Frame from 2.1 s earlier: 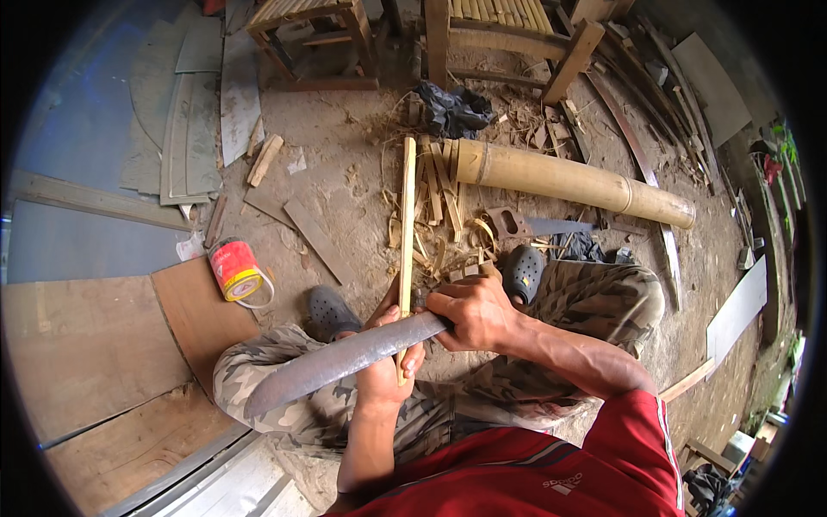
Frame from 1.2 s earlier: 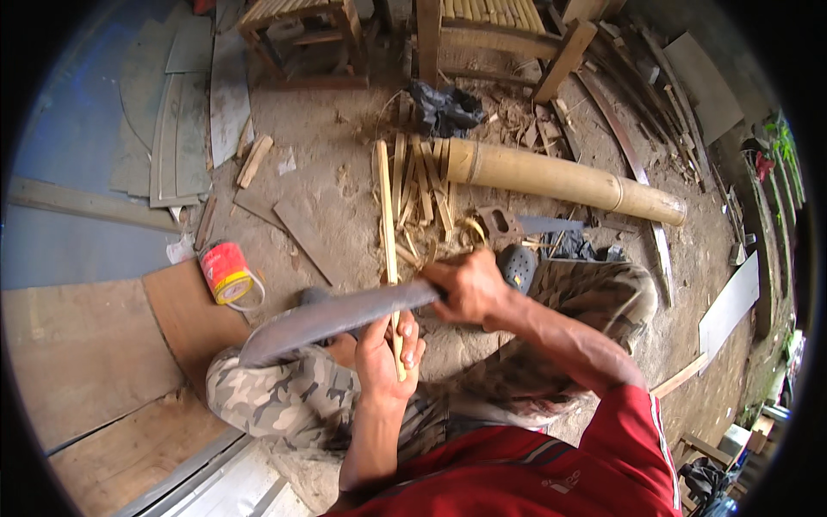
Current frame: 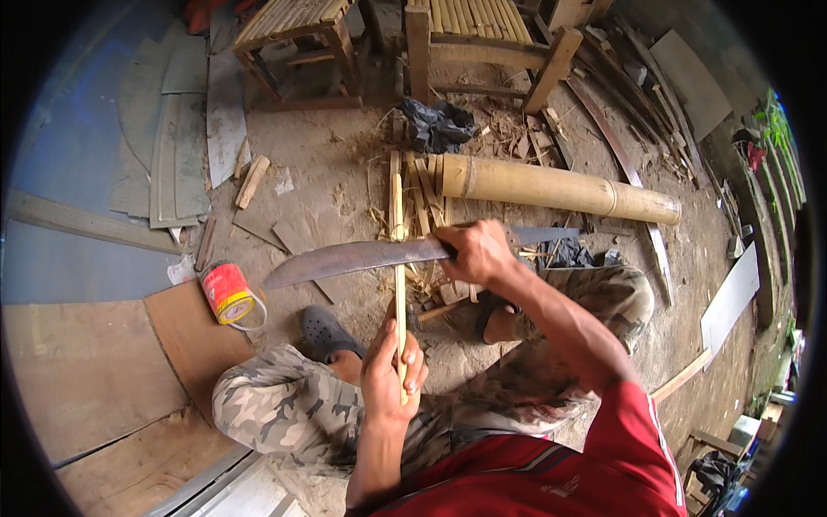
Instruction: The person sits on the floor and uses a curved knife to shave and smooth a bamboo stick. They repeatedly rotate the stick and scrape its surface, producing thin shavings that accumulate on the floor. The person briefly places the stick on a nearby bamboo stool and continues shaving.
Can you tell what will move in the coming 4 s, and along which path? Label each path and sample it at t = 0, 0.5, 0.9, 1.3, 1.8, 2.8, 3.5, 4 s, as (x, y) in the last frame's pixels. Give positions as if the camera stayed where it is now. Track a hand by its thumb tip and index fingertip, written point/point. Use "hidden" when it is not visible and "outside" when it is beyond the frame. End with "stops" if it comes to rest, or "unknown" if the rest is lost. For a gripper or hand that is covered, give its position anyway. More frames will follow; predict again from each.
curved machete knife: (375, 255) (388, 224) (381, 268) (412, 186) (360, 316) (380, 228) (408, 184) (361, 314)
thin bamboo stick: (401, 291) (403, 294) (400, 292) (386, 291) (381, 289) (392, 298) (379, 302) (374, 291)
left hand: (386, 318)/(402, 317) (388, 326)/(406, 318) (385, 334)/(400, 339) (370, 329)/(392, 330) (367, 329)/(392, 312) (375, 338)/(401, 336) (365, 338)/(387, 330) (362, 333)/(383, 323)
right hand: (436, 253)/(431, 251) (441, 233)/(443, 230) (438, 245)/(434, 247) (462, 226)/(465, 232) (431, 312)/(427, 299) (443, 248)/(441, 249) (466, 226)/(466, 224) (429, 314)/(426, 307)

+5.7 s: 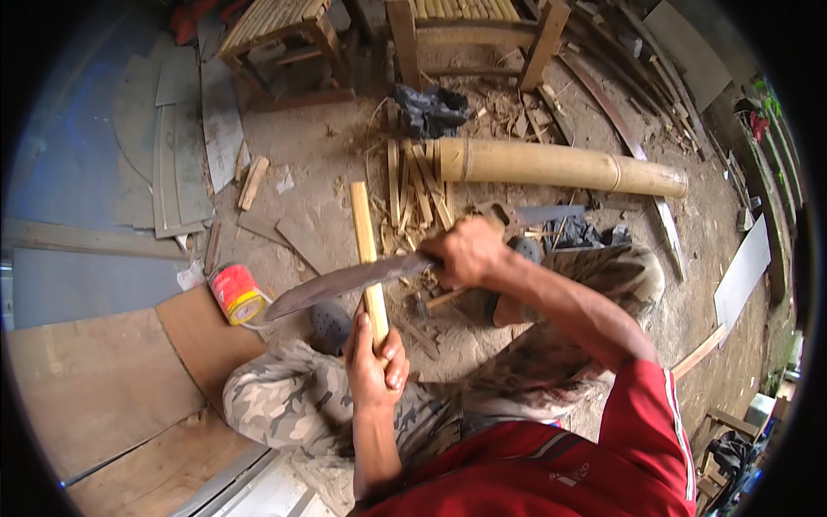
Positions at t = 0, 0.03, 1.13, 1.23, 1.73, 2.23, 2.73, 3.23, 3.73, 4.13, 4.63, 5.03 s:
curved machete knife: (371, 274) (365, 287) (379, 289) (391, 210) (418, 146) (383, 279) (400, 254) (409, 210) (398, 295) (410, 225) (429, 198) (412, 247)
thin bamboo stick: (372, 282) (372, 278) (385, 273) (379, 275) (380, 277) (398, 291) (409, 289) (411, 291) (413, 273) (410, 283) (409, 289) (412, 295)
left hand: (361, 327)/(376, 307) (362, 324)/(377, 303) (367, 316)/(381, 294) (364, 319)/(379, 295) (364, 322)/(381, 302) (388, 321)/(409, 308) (396, 319)/(418, 305) (400, 311)/(425, 299) (409, 320)/(415, 311) (409, 328)/(401, 319) (407, 323)/(409, 315) (406, 325)/(422, 311)
right hand: (433, 263)/(430, 262) (428, 268)/(425, 266) (435, 250)/(429, 251) (446, 227)/(446, 230) (469, 190)/(473, 196) (452, 266)/(450, 257) (460, 241)/(463, 237) (478, 232)/(481, 229) (457, 260)/(458, 257) (469, 232)/(470, 231) (493, 220)/(492, 219) (468, 253)/(469, 250)

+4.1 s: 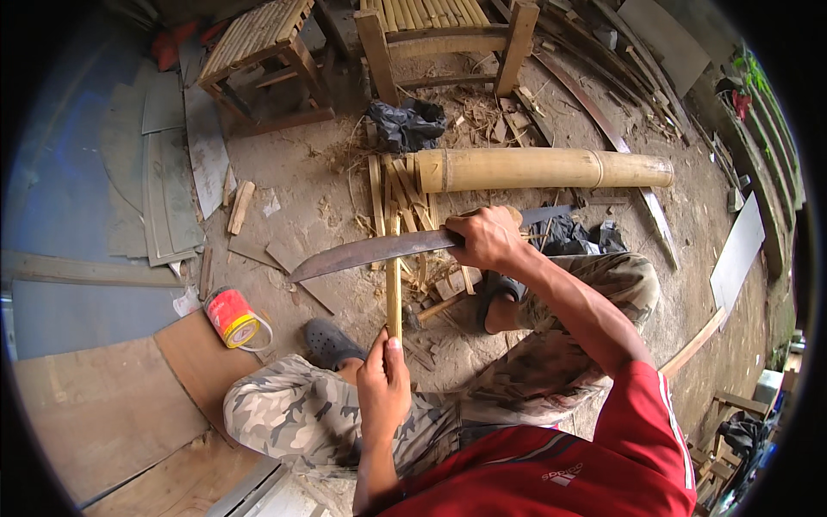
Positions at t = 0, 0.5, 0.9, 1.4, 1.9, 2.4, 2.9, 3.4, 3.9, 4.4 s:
curved machete knife: (392, 247) (408, 219) (394, 269) (412, 237) (425, 166) (463, 153) (481, 202) (403, 304) (398, 265) (403, 204)
thin bamboo stick: (394, 304) (393, 310) (396, 316) (401, 329) (397, 312) (424, 308) (408, 307) (407, 320) (397, 315) (403, 314)
left hand: (396, 348)/(389, 339) (393, 343)/(396, 335) (392, 346)/(407, 331) (389, 345)/(419, 333) (394, 342)/(408, 328) (422, 344)/(420, 339) (410, 346)/(410, 327) (410, 355)/(406, 328) (403, 351)/(402, 326) (405, 365)/(404, 337)
right hand: (449, 250)/(451, 248) (472, 236)/(471, 235) (450, 270)/(450, 267) (452, 253)/(453, 251) (459, 215)/(460, 215) (443, 223)/(447, 229) (465, 223)/(479, 234) (465, 284)/(466, 279) (457, 275)/(462, 269) (458, 234)/(465, 235)

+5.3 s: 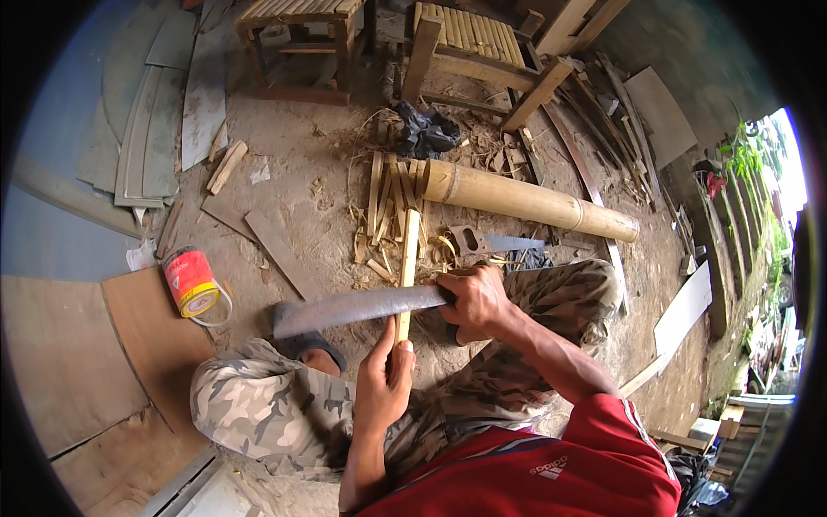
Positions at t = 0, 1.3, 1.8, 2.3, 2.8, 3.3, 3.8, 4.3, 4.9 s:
curved machete knife: (379, 304) (401, 257) (390, 271) (397, 259) (396, 247) (400, 236) (445, 204) (453, 237) (490, 229)
thin bamboo stick: (406, 291) (407, 300) (411, 296) (411, 298) (412, 299) (410, 307) (413, 314) (384, 261) (390, 262)
left hand: (409, 346)/(395, 316) (413, 345)/(399, 316) (412, 344)/(399, 314) (414, 346)/(400, 317) (415, 345)/(402, 316) (411, 355)/(400, 326) (414, 361)/(404, 331) (398, 295)/(394, 276) (377, 257)/(363, 249)
right hand: (446, 294)/(446, 283) (451, 265)/(456, 258) (446, 274)/(446, 265) (451, 278)/(446, 268) (447, 264)/(446, 259) (452, 257)/(453, 254) (469, 254)/(474, 256) (460, 320)/(459, 307) (475, 287)/(472, 286)

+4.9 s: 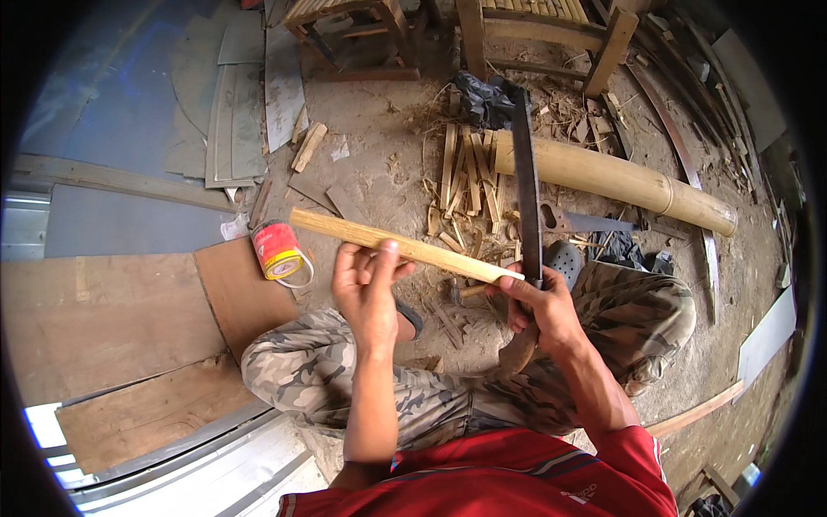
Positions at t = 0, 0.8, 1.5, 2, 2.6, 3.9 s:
curved machete knife: (529, 213) (567, 192) (422, 273) (434, 278) (450, 229) (412, 326)
thin bamboo stick: (407, 248) (479, 289) (450, 258) (457, 269) (453, 274) (445, 266)
left hand: (388, 244)/(379, 236) (435, 340)/(454, 329) (440, 337)/(443, 305) (444, 349)/(446, 311) (438, 355)/(443, 321) (454, 347)/(437, 299)
right hand: (505, 278)/(505, 276) (532, 227)/(531, 245) (486, 308)/(494, 300) (488, 299)/(491, 292) (499, 278)/(504, 275) (476, 313)/(477, 303)

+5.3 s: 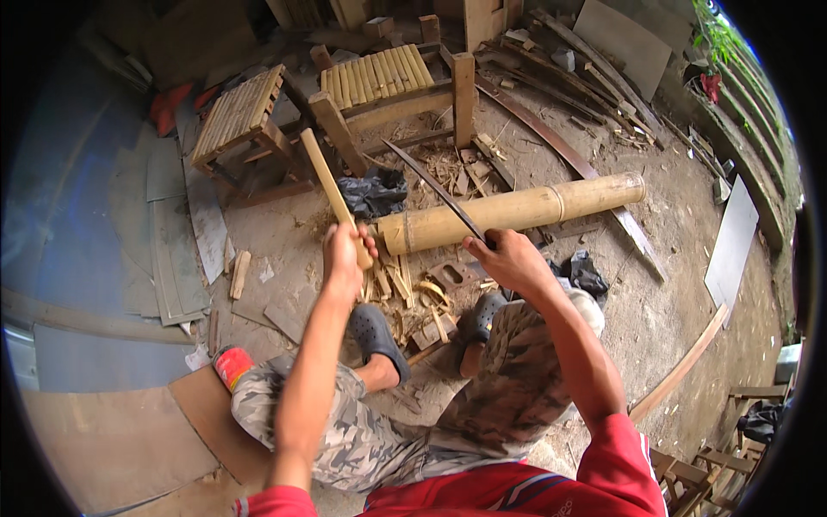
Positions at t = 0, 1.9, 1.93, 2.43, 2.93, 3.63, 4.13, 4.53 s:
curved machete knife: (446, 198) (483, 225) (483, 225) (482, 220) (475, 220) stops
thin bamboo stick: (336, 196) (430, 67) (429, 67) (438, 69) (430, 67) stops
left hand: (354, 224)/(357, 226) (437, 77)/(434, 78) (440, 78)/(436, 79) (448, 76)/(438, 72) (442, 91)/(439, 75) (444, 100)/(437, 72) (445, 93)/(433, 70) (444, 78)/(422, 65)
right hand: (468, 242)/(485, 254) (496, 238)/(513, 249) (497, 238)/(513, 249) (495, 234)/(516, 244) stops

